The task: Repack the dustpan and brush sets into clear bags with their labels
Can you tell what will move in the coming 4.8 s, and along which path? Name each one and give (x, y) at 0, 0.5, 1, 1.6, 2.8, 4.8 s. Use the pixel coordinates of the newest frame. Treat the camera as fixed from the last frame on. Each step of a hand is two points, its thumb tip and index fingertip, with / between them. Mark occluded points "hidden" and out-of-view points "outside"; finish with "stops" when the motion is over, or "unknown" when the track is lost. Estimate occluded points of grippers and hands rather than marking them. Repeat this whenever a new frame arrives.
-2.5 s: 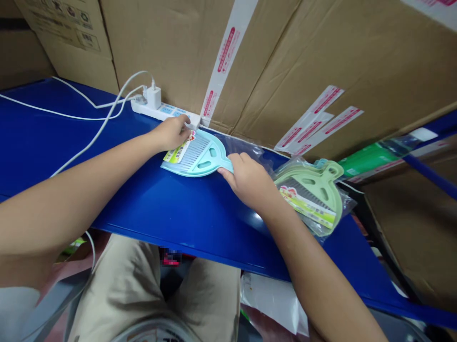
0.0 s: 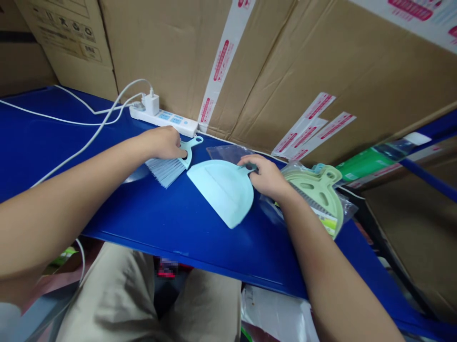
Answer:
light blue dustpan: (224, 189) (226, 198) (226, 198) (226, 198) (212, 181) (229, 138)
light blue hand brush: (175, 161) (182, 165) (182, 165) (182, 165) (183, 155) (233, 139)
left hand: (183, 155)/(173, 158) (192, 141)/(186, 145) (162, 97)/(151, 104) (198, 152)/(189, 153) (189, 144)/(192, 135) (203, 102)/(199, 113)
right hand: (249, 177)/(232, 169) (255, 154)/(254, 148) unknown

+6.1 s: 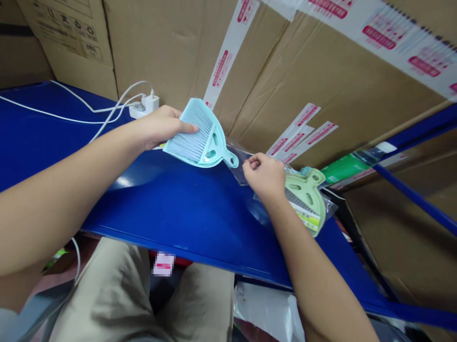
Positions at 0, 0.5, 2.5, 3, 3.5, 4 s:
light blue dustpan: (200, 137) (211, 135) stops
light blue hand brush: (204, 139) (216, 137) (217, 138) (217, 136) stops
clear plastic bag: (241, 163) (248, 142) (232, 156) (234, 154) (233, 154) (242, 154)
left hand: (203, 134)/(201, 130) (208, 130)/(210, 129) stops
right hand: (245, 164)/(245, 169) (236, 161)/(233, 168) unknown

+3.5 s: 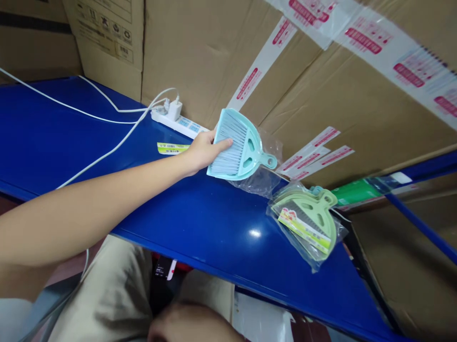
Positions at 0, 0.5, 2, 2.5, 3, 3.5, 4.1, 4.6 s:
light blue dustpan: (237, 147) (237, 145) (247, 159) (249, 161) (247, 168) (239, 176) (237, 179) (235, 179)
light blue hand brush: (241, 149) (242, 146) (252, 162) (254, 163) (250, 169) (243, 176) (240, 179) (238, 180)
yellow-green paper label: (173, 149) (173, 149) (173, 149) (173, 149) (173, 149) (187, 152) (185, 157) (197, 152)
clear plastic bag: (257, 168) (268, 170) (266, 171) (249, 167) (248, 175) (242, 182) (240, 184) (218, 163)
left hand: (230, 141)/(235, 141) (233, 140)/(234, 141) (234, 136)/(231, 145) (220, 145)/(216, 138) (205, 141)/(206, 136) (193, 155)/(188, 143) (192, 158)/(190, 150) (199, 158)/(197, 148)

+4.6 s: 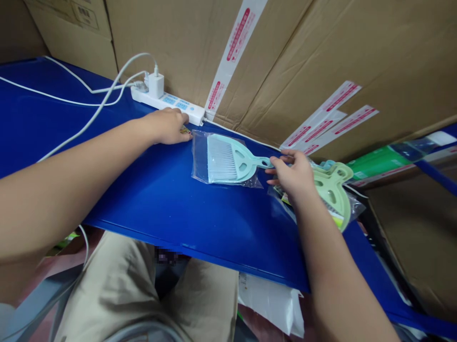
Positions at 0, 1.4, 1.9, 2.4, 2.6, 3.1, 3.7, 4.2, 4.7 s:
yellow-green paper label: (181, 131) (220, 189) (230, 177) (230, 182) (230, 173) (260, 161) (269, 171) (272, 173) (272, 170)
left hand: (189, 140)/(187, 130) (257, 158)/(256, 133) (254, 159)/(260, 136) (256, 153)/(255, 128) (259, 158)/(253, 125) (265, 170)/(267, 166) (259, 196)/(269, 201) (267, 209)/(281, 215) (259, 199)/(272, 201)
right hand: (264, 159)/(277, 153) (243, 163)/(243, 175) (247, 162)/(249, 177) (251, 162)/(249, 178) (254, 155)/(254, 169) (266, 146)/(264, 156) (259, 148)/(253, 163) (258, 150)/(252, 165) unknown

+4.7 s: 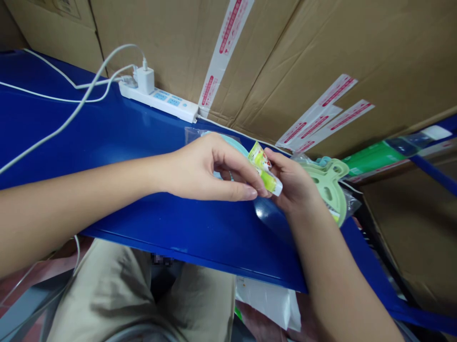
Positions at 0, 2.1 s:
yellow-green paper label: (264, 169) (266, 183)
left hand: (252, 200)/(265, 202) (285, 191)/(250, 205)

